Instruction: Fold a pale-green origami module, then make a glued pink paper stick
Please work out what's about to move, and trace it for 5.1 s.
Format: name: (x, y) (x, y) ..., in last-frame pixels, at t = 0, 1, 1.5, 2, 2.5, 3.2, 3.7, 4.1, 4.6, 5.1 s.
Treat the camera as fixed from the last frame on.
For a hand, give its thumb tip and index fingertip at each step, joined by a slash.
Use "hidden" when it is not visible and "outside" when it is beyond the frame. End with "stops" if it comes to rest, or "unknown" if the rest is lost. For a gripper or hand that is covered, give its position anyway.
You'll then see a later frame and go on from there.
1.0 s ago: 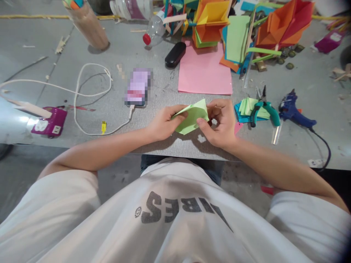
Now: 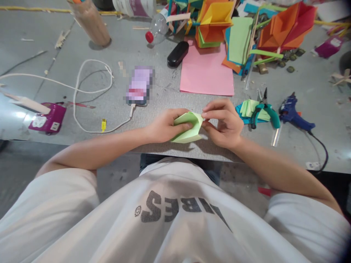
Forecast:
pale-green origami module: (188, 127) (185, 131) (187, 133) (186, 136) (188, 138) (193, 131) (194, 127) (193, 115) (193, 116) (195, 118)
left hand: (192, 126)/(191, 126) (187, 128)/(194, 126) (188, 127)/(198, 125) (195, 127)/(200, 125) (191, 130)/(202, 128) (191, 133)/(197, 125) (192, 132)/(195, 126) (187, 123)/(192, 116) (185, 124)/(191, 113) (181, 113)/(195, 110)
right hand: (199, 126)/(201, 116) (198, 129)/(194, 127) (199, 126)/(195, 128) (198, 126)/(194, 128) (197, 129)/(198, 124) (198, 129)/(198, 127) (207, 122)/(206, 123) (212, 130)/(201, 119) (197, 124)/(194, 120) (203, 116)/(198, 119)

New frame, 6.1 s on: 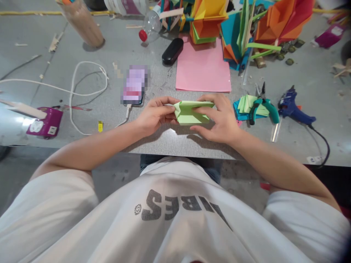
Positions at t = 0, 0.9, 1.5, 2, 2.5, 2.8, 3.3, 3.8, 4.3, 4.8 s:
pale-green origami module: (192, 113) (193, 116) (191, 115) (193, 111) (195, 111) (195, 114) (192, 117) (189, 118) (184, 119) (184, 117)
left hand: (178, 109)/(180, 106) (185, 115)/(187, 112) (183, 113)/(183, 110) (183, 114)/(186, 110) (189, 115)/(186, 114) (186, 114)/(187, 112) (193, 116)/(190, 115) (187, 116)/(185, 111) (183, 115)/(182, 108) (180, 111)/(181, 108)
right hand: (189, 129)/(192, 113) (189, 136)/(184, 117) (187, 123)/(185, 115) (191, 120)/(186, 115) (192, 119)/(187, 114) (195, 120)/(186, 117) (186, 130)/(186, 120) (187, 131)/(184, 116) (187, 133)/(179, 122) (187, 132)/(179, 121)

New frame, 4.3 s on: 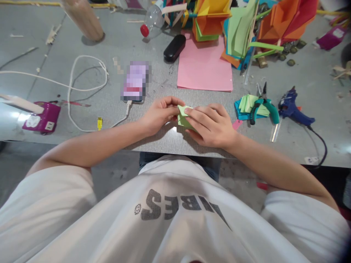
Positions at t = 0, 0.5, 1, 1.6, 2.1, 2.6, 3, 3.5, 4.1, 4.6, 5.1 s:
pale-green origami module: (185, 117) (185, 115) (186, 114) (185, 111) (189, 114) (188, 111) (191, 109) (189, 116) (189, 134) (188, 126) (189, 120)
left hand: (185, 113)/(183, 107) (182, 109)/(182, 106) (183, 107)/(183, 103) (183, 111)/(179, 91) (191, 113)/(186, 100) (190, 116)/(191, 88) (181, 119)/(191, 90) (184, 121)/(185, 115) (185, 125)/(189, 125) (187, 124)/(191, 113) (189, 116)/(187, 119)
right hand: (188, 131)/(180, 121) (188, 130)/(180, 119) (188, 129)/(182, 116) (188, 124)/(179, 115) (196, 119)/(193, 107) (190, 116)/(201, 119) (191, 119)/(202, 122) (184, 132)/(193, 128) (192, 126)/(196, 117) (198, 115)/(200, 119) (199, 111)/(196, 113)

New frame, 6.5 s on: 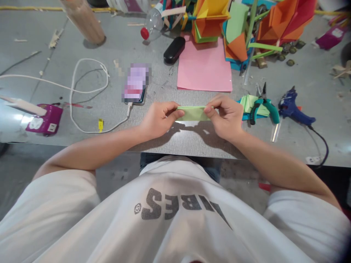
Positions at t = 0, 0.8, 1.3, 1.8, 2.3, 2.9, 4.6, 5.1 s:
pale-green origami module: (193, 113) (191, 110) (191, 114) (191, 113) (187, 116) (186, 115) hidden (247, 99)
stack of pale-green folded modules: (251, 104) (251, 104) (251, 104) (251, 104) (251, 104) (251, 104) (267, 99) (284, 96)
left hand: (185, 112)/(177, 119) (190, 113)/(183, 114) (190, 111)/(183, 117) (188, 115)/(183, 116) (185, 115)/(181, 117) (185, 113)/(180, 115) unknown
right hand: (204, 108)/(206, 112) (192, 114)/(199, 118) (199, 108)/(205, 120) (200, 106)/(207, 117) (228, 99)/(224, 97) (252, 103)/(248, 99) (267, 108)/(273, 114) (284, 112)/(285, 111)

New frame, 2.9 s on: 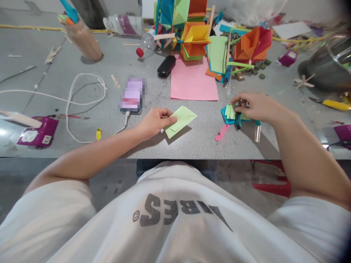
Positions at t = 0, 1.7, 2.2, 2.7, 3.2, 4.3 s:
pale-green origami module: (180, 121) hidden (231, 106) (233, 107) (229, 107) (223, 86)
stack of pale-green folded modules: (231, 112) (243, 109) (255, 107) (243, 103) (239, 104) (224, 111)
right hand: (235, 109)/(232, 106) (248, 114)/(253, 118) (261, 116)/(262, 116) (243, 116)/(241, 114) (233, 118)/(231, 117) (221, 117)/(223, 115)

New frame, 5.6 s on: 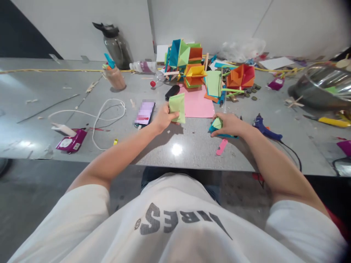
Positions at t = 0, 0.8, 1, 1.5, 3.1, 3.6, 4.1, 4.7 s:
stack of pale-green folded modules: (217, 123) (188, 141) (188, 143) (190, 130) (185, 117) (187, 119) (188, 123) (187, 119)
stack of teal folded modules: (217, 131) (219, 129) (219, 129) (222, 130) (181, 114) (195, 120) (189, 126) (186, 124)
left hand: (181, 115)/(181, 106) (193, 128)/(197, 132) (193, 137)/(194, 137) (183, 134)/(188, 124) (183, 122)/(180, 116) (190, 132)/(187, 117) (189, 137)/(183, 111) (182, 116)/(186, 115)
right hand: (210, 136)/(213, 122) (184, 158)/(175, 127) (185, 161)/(175, 124) (217, 125)/(217, 119) (194, 128)/(183, 129) (189, 121)/(191, 115) (186, 134)/(194, 108) (183, 130)/(184, 113)

